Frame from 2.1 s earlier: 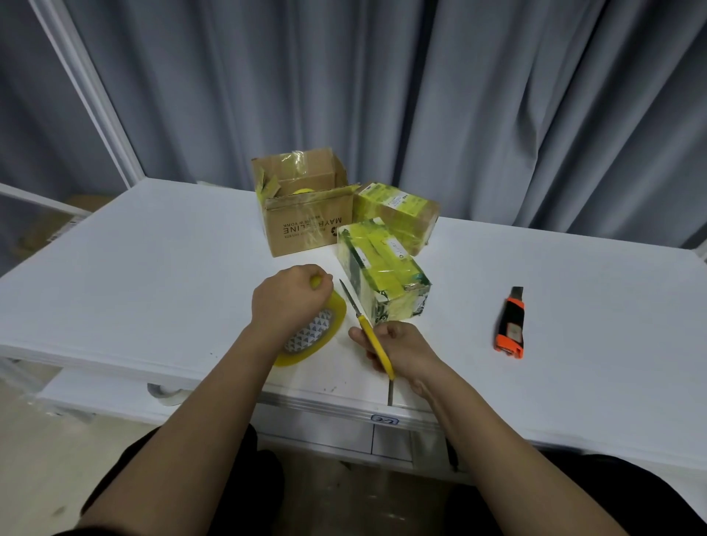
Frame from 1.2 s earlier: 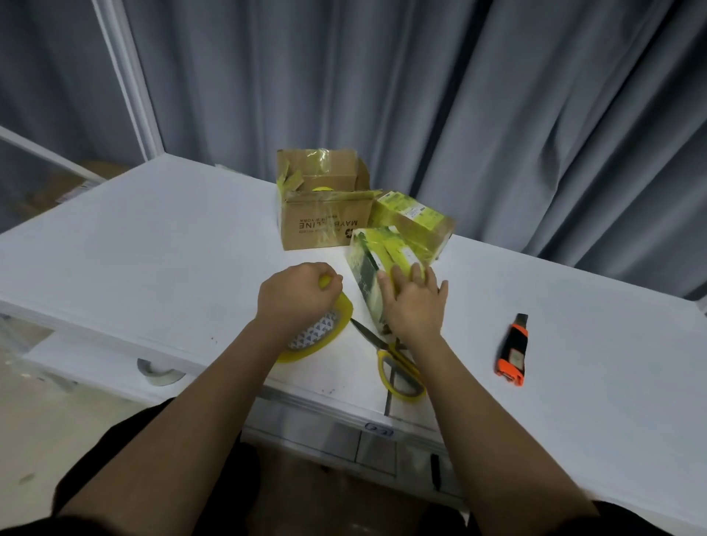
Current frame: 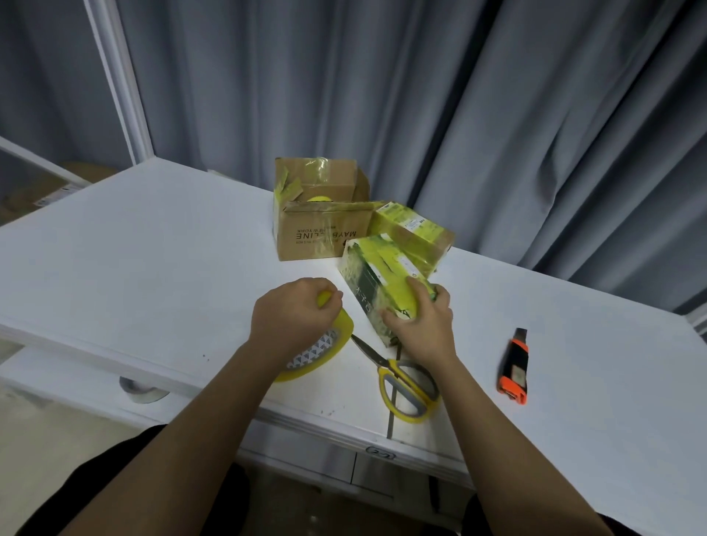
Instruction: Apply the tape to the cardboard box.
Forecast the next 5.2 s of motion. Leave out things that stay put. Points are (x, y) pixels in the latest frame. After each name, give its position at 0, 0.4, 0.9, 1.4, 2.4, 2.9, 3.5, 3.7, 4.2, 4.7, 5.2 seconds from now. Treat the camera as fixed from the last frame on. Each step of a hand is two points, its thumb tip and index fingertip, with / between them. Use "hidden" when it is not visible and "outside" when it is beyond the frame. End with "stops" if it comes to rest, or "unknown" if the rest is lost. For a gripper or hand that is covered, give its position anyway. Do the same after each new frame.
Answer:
yellow tape roll: (315, 344) (313, 344) (312, 345) (323, 348) (472, 362) (485, 367) (459, 393) (480, 397) (481, 412) (500, 415) (526, 377)
green printed cardboard box: (384, 284) (404, 306) (411, 308) (411, 308) (408, 303) (359, 290) (308, 328) (312, 351) (295, 397) (370, 392) (397, 331)
left hand: (335, 284)/(333, 284) (333, 286)/(334, 288) (331, 302)/(336, 295) (341, 322)/(346, 312) (364, 307)/(380, 271) (342, 298)/(323, 285) (335, 376)/(276, 326) (330, 412)/(277, 346) (318, 488)/(256, 395) (387, 467)/(334, 390) (437, 363)/(374, 312)
right hand: (382, 309)/(410, 277) (434, 335)/(426, 286) (348, 314)/(338, 334) (359, 335)/(350, 335) (501, 311)/(501, 314) (515, 313)/(513, 314) (504, 328)/(502, 330) (528, 334)/(524, 332) (526, 355)/(524, 349) (552, 357)/(551, 354) (570, 323)/(565, 322)

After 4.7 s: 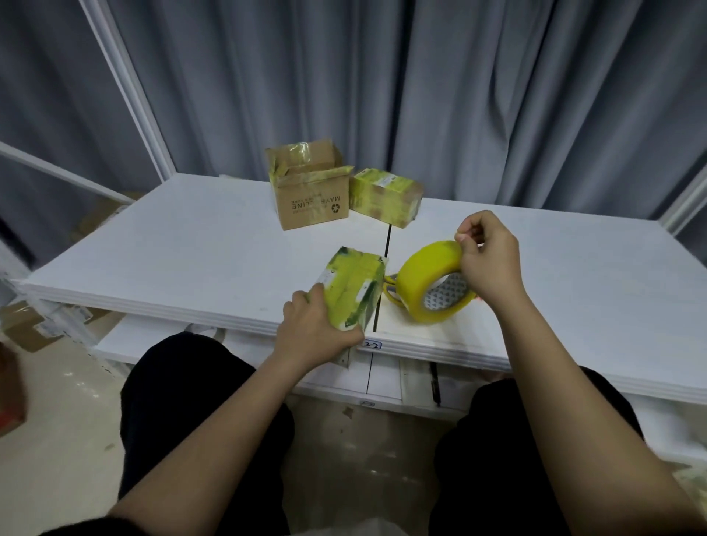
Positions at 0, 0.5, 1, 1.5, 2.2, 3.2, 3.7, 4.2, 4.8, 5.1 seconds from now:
yellow tape roll: (435, 283) (450, 253) (371, 217) (295, 243) (312, 262) (311, 262) (305, 279) (291, 275) (335, 267) (334, 264)
green printed cardboard box: (350, 291) (372, 255) (367, 265) (367, 265) (367, 265) (370, 257) (339, 245) (316, 232) (299, 241) (303, 244)
left hand: (362, 328)/(323, 290) (396, 264)/(353, 244) (339, 202)/(358, 208) (323, 221)/(296, 235) (350, 251)/(321, 244) (355, 256)/(322, 250) (342, 238)/(322, 248) (302, 224)/(302, 245) (303, 263)/(306, 225) (303, 250)/(311, 224)
right hand: (466, 236)/(460, 231) (474, 210)/(467, 208) (416, 159)/(414, 155) (400, 231)/(405, 233) (409, 259)/(426, 257) (381, 259)/(395, 263) (366, 238)/(360, 242) (320, 248)/(310, 266) (342, 242)/(332, 239) (320, 266)/(340, 242)

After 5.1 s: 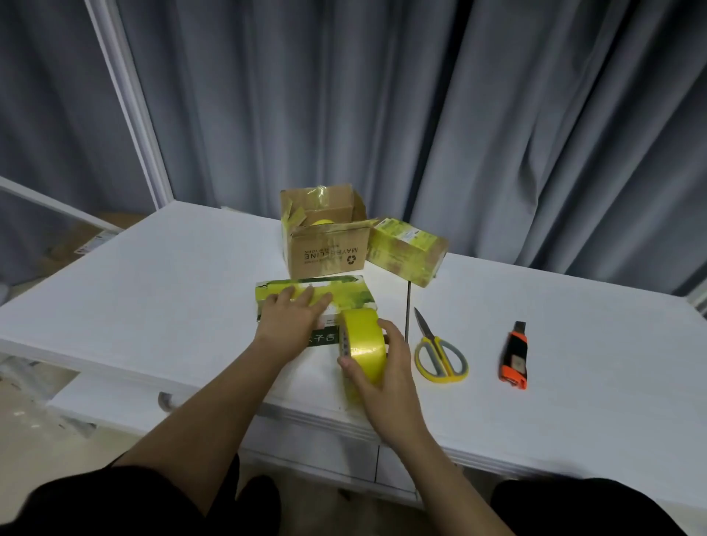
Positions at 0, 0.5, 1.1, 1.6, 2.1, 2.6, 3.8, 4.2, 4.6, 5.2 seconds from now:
yellow tape roll: (361, 351) (384, 299) (366, 280) (384, 344) (356, 293) (404, 355) (418, 354) (361, 278) (397, 346) (408, 380)
green printed cardboard box: (316, 308) (329, 338) (316, 323) (320, 320) (326, 353) (329, 348) (332, 362) (330, 339) (328, 334) (335, 344)
left hand: (317, 317)/(328, 286) (337, 305)/(326, 296) (342, 331)/(308, 281) (341, 329)/(310, 284) (355, 326)/(330, 308) (359, 361)/(335, 303) (369, 355)/(381, 308) (357, 336)/(330, 304) (349, 348)/(331, 293) (353, 336)/(335, 304)
right hand: (345, 354)/(369, 322) (376, 252)/(407, 248) (366, 274)/(374, 225) (379, 343)/(384, 282) (344, 291)/(360, 242) (397, 339)/(390, 300) (411, 375)/(450, 317) (347, 269)/(367, 224) (386, 320)/(393, 287) (400, 367)/(415, 321)

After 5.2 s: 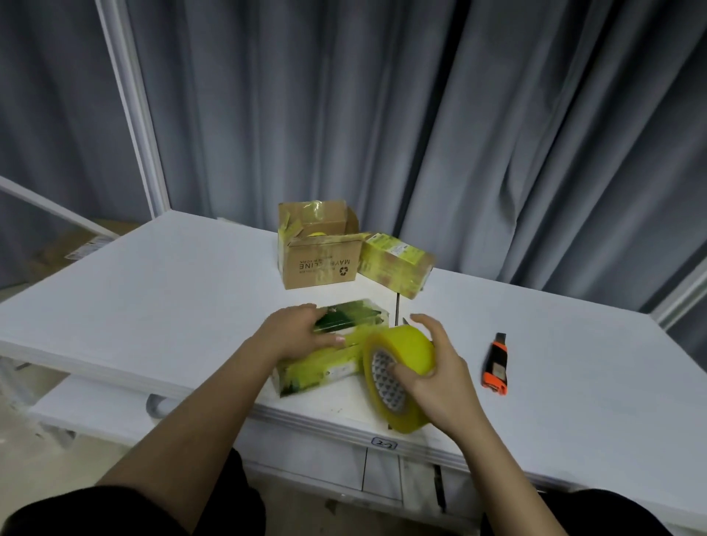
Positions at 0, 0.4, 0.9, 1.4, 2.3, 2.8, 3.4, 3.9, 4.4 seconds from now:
yellow tape roll: (398, 376) (403, 363) (375, 298) (383, 328) (392, 363) (390, 400) (379, 396) (370, 396) (339, 387)
yellow-handled scissors: (405, 323) (405, 323) (405, 323) (405, 323) (405, 323) (405, 323) (405, 323) (405, 323) (413, 335)
green printed cardboard box: (329, 346) (335, 351) (326, 338) (318, 330) (323, 334) (329, 329) (330, 319) (334, 326) (338, 318)
left hand: (346, 338)/(329, 309) (356, 334)/(372, 302) (336, 308)/(324, 293) (340, 343)/(321, 305) (338, 343)/(324, 308) (341, 345)/(361, 290) (340, 334)/(365, 298) (366, 348)/(363, 377) (330, 333)/(342, 343)
right hand: (390, 364)/(404, 321) (396, 351)/(413, 319) (372, 304)/(394, 267) (385, 319)/(392, 268) (386, 351)/(391, 300) (383, 386)/(387, 341) (366, 375)/(394, 322) (365, 376)/(372, 326) (376, 334)/(365, 309)

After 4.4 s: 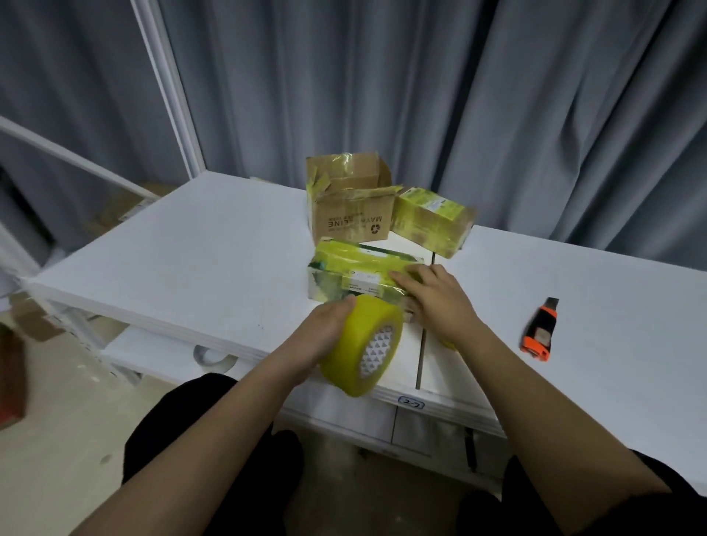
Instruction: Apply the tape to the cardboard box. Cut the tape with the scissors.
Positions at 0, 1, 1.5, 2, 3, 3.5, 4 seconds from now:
yellow tape roll: (363, 345) (332, 309) stops
yellow-handled scissors: (459, 313) (454, 309) (422, 330) (419, 345) (399, 319) (403, 326) (416, 340)
green printed cardboard box: (365, 276) (374, 262) stops
left hand: (354, 291)/(367, 301) (331, 263)/(331, 286) (329, 262)/(329, 280) (324, 268)/(325, 281) stops
right hand: (406, 294)/(394, 268) (453, 310)/(471, 329) (401, 330)/(427, 344) (393, 330)/(405, 360) (383, 314)/(418, 332) (393, 331)/(421, 309) (425, 296)/(423, 299)

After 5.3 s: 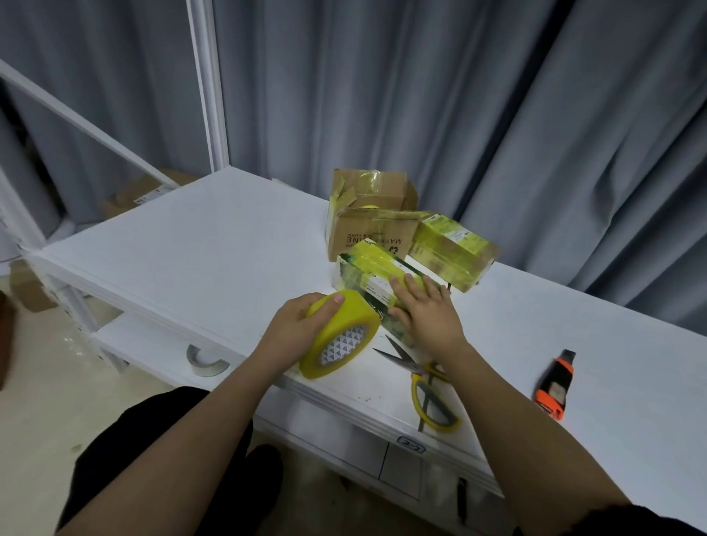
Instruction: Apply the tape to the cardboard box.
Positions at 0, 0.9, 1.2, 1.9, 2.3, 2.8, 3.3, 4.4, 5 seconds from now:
yellow tape roll: (339, 334) (327, 323) stops
green printed cardboard box: (387, 285) (464, 321) (489, 284) (472, 282) (480, 269) (503, 249) (493, 258) (553, 275) (568, 263)
left hand: (338, 292)/(339, 311) (404, 316)/(385, 253) (466, 282)/(424, 245) (445, 253)/(398, 241) (446, 237)/(426, 240) (439, 281)/(447, 284) (442, 279)/(439, 267) (459, 281)/(457, 275) (459, 290)/(453, 283)
right hand: (390, 308)/(393, 277) (467, 327)/(464, 292) (478, 308)/(474, 279) (445, 331)/(448, 287) (456, 307)/(454, 275) (486, 290)/(480, 271) (504, 292)/(494, 270) (503, 320)/(497, 299) (514, 313)/(560, 281)

